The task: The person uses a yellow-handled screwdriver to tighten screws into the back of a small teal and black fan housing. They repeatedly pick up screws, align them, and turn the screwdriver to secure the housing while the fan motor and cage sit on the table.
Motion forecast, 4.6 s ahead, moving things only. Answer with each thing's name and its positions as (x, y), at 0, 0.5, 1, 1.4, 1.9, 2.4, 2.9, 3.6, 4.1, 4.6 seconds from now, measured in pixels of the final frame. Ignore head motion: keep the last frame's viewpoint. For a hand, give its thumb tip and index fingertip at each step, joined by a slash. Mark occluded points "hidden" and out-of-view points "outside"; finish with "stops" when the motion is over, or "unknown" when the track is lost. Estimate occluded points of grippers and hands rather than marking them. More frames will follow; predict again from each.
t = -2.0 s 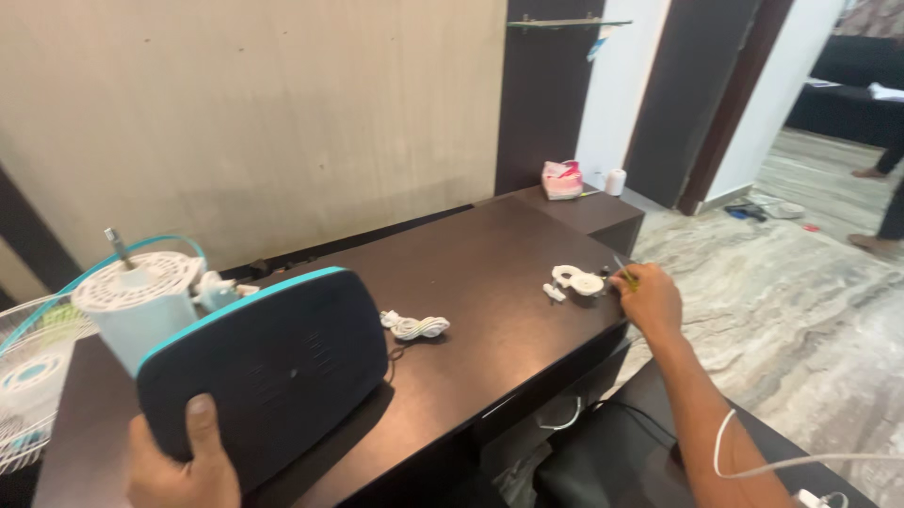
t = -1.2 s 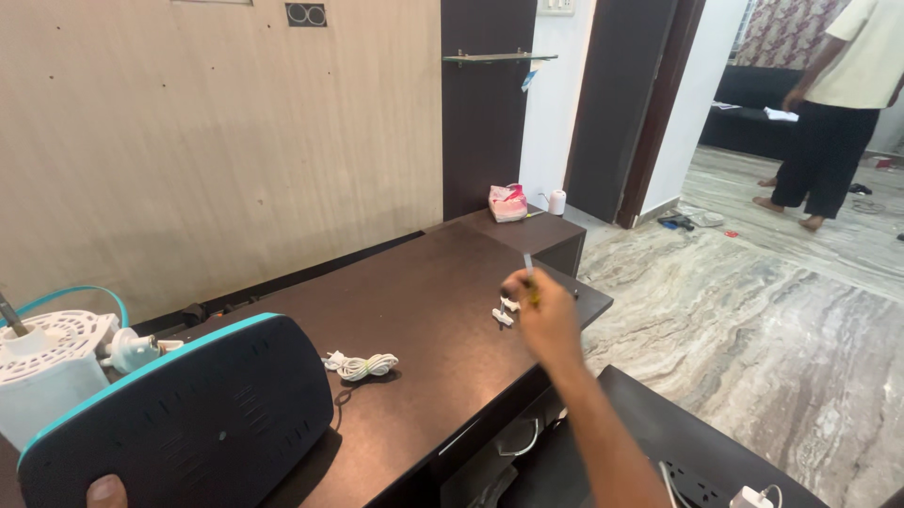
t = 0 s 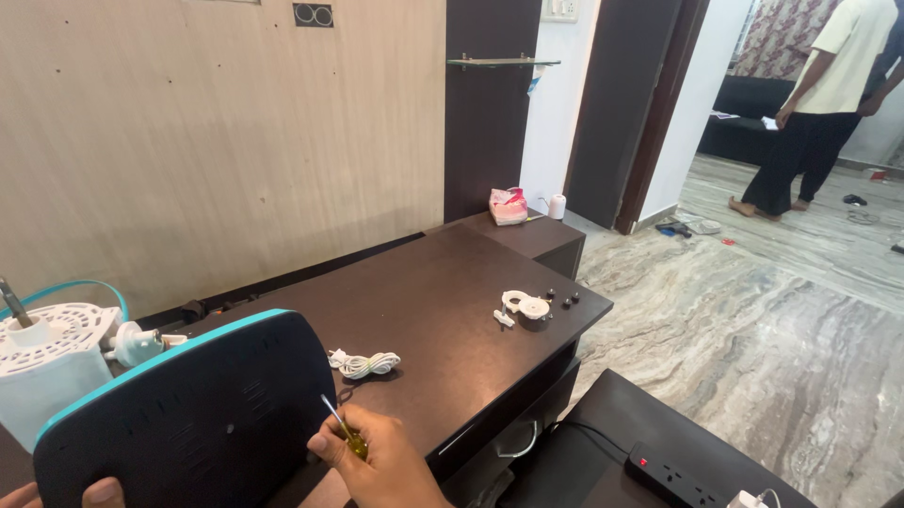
yellow-handled screwdriver: (347, 430) (320, 393) (238, 410) (233, 433) (232, 429) (249, 416) (232, 426) (215, 456) (250, 423) (231, 440)
small black rubber foot with screw: hidden (282, 419) (204, 458) (195, 488) (182, 477) (193, 458) (177, 463) (147, 474) (191, 443) (170, 468)
left hand: (126, 462)/(119, 452) (163, 444)/(136, 427) (209, 471)/(208, 450) (179, 472)/(182, 483) (156, 485)/(164, 450) (155, 460)/(157, 439) (183, 452)/(186, 447) (163, 466)/(156, 459) (171, 461)/(178, 442) (150, 459)/(164, 469)
right hand: (309, 437)/(322, 447) (279, 398)/(290, 417) (203, 421)/(212, 454) (201, 449)/(204, 482) (189, 441)/(190, 464) (194, 430)/(208, 450) (196, 438)/(211, 454) (152, 493)/(149, 469) (198, 441)/(188, 442) (181, 462)/(167, 467)

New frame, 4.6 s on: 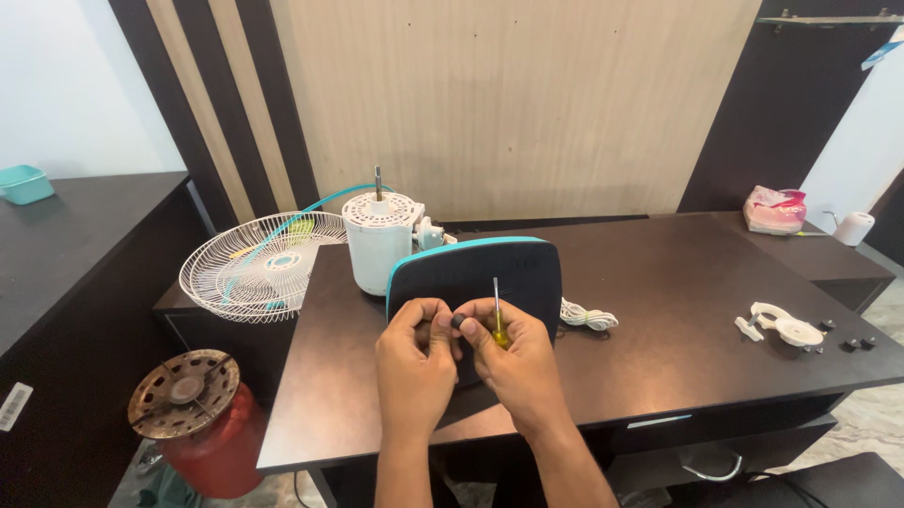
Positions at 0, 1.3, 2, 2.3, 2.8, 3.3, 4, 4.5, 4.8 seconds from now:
yellow-handled screwdriver: (499, 320) (436, 278) (446, 262) (452, 260) (478, 310) (486, 285) (497, 302) (477, 305) (472, 307)
table fan body with teal and black base: (475, 296) (483, 314) (481, 316) stops
small black rubber foot with screw: (458, 322) hidden (405, 281) (403, 284) (392, 299) (405, 301) stops
left hand: (449, 310)/(453, 321) (418, 307)/(388, 283) (421, 294)/(399, 267) (411, 287)/(398, 266) (398, 298)/(388, 281) (409, 303)/(400, 281) stops
right hand: (465, 321)/(455, 321) (422, 282)/(419, 268) (411, 279)/(431, 240) (407, 277)/(433, 233) (463, 304)/(489, 248) (499, 300)/(492, 244) (484, 301)/(523, 271) (471, 310)/(491, 278) (469, 309)/(489, 279)

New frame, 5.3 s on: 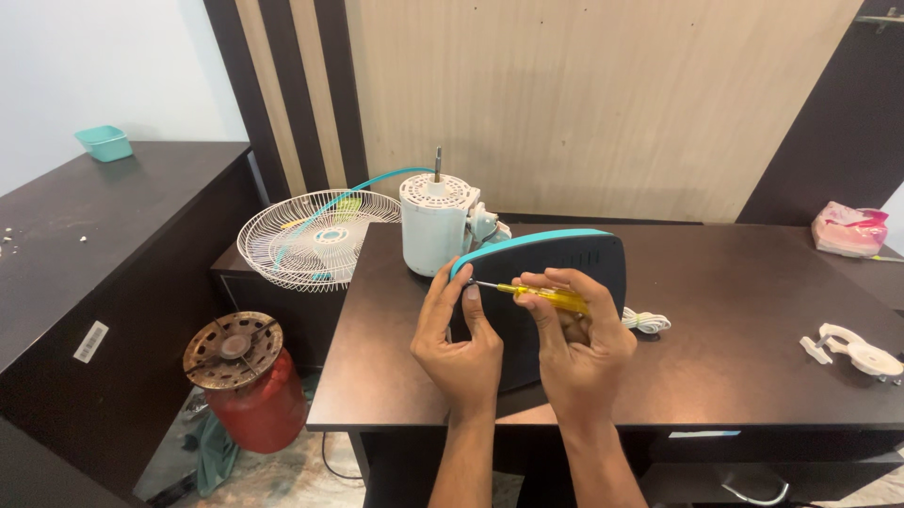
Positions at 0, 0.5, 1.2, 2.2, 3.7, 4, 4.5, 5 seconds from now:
yellow-handled screwdriver: (535, 294) (512, 305) (501, 307) (503, 305) (507, 296) (510, 295) (514, 297) (521, 304)
right hand: (529, 293)/(550, 267) (508, 313)/(519, 294) (517, 318)/(521, 295) (525, 311)/(530, 306) (530, 307)/(530, 282) (535, 303)/(538, 279) (536, 301)/(542, 273) (527, 312)/(561, 297)

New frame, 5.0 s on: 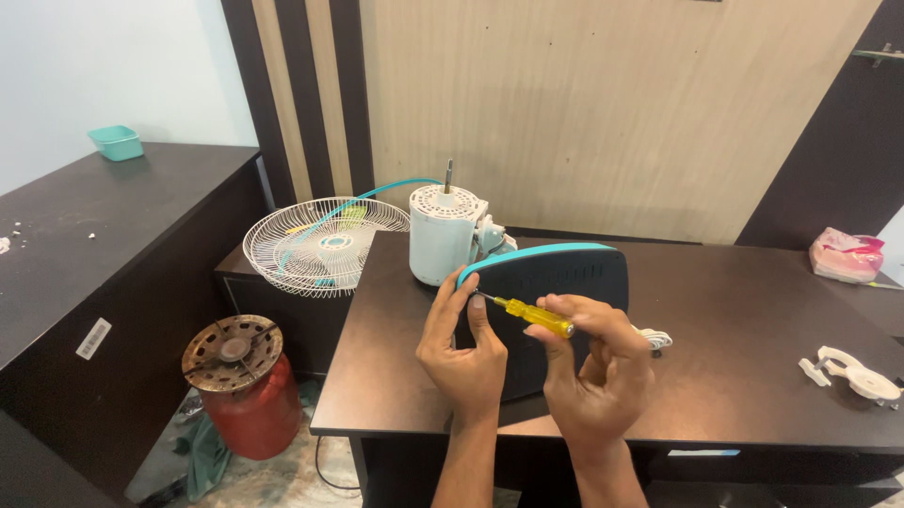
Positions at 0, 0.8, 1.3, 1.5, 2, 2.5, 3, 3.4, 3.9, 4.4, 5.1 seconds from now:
yellow-handled screwdriver: (530, 313) (504, 324) (513, 329) (511, 318) (519, 316) (508, 314) (511, 315) (514, 318) (505, 300) stops
right hand: (535, 322)/(570, 309) (487, 355)/(514, 337) (529, 360)/(535, 335) (527, 357)/(534, 327) (527, 346)/(548, 316) (516, 353)/(517, 308) (517, 338)/(520, 306) (505, 331)/(526, 330) (508, 311)/(526, 309) (506, 320)/(514, 300) (502, 319)/(515, 301)

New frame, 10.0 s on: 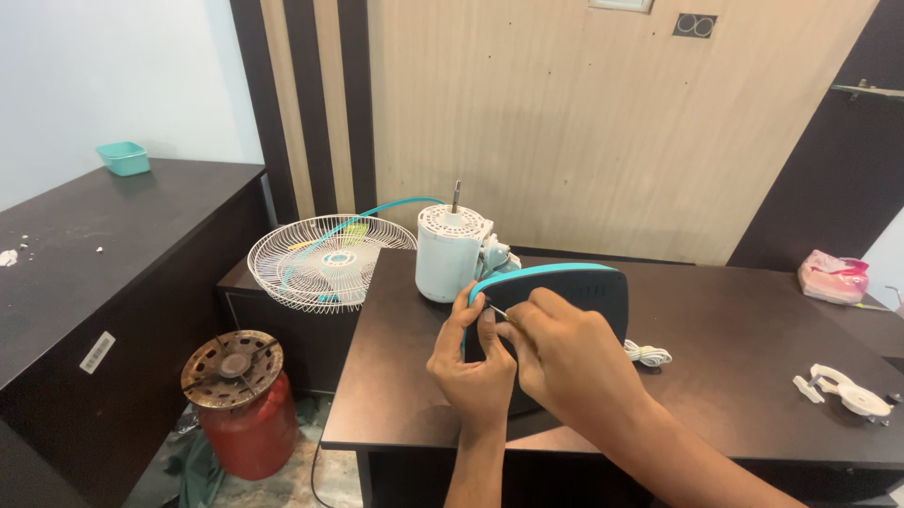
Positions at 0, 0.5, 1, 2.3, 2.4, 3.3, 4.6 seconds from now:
yellow-handled screwdriver: (508, 317) (505, 319) (508, 318) (527, 322) (533, 324) (529, 320) (652, 357)
left hand: (487, 308)/(482, 299) (486, 309)/(481, 300) (489, 309)/(482, 298) (491, 308)/(486, 298) (491, 307)/(486, 299) (492, 308)/(487, 302) (479, 339)/(456, 304)
right hand: (507, 332)/(516, 329) (519, 348)/(511, 322) (511, 336)/(514, 322) (510, 326)/(508, 319) (510, 316)/(511, 308) (535, 345)/(516, 309) (639, 349)/(622, 338)

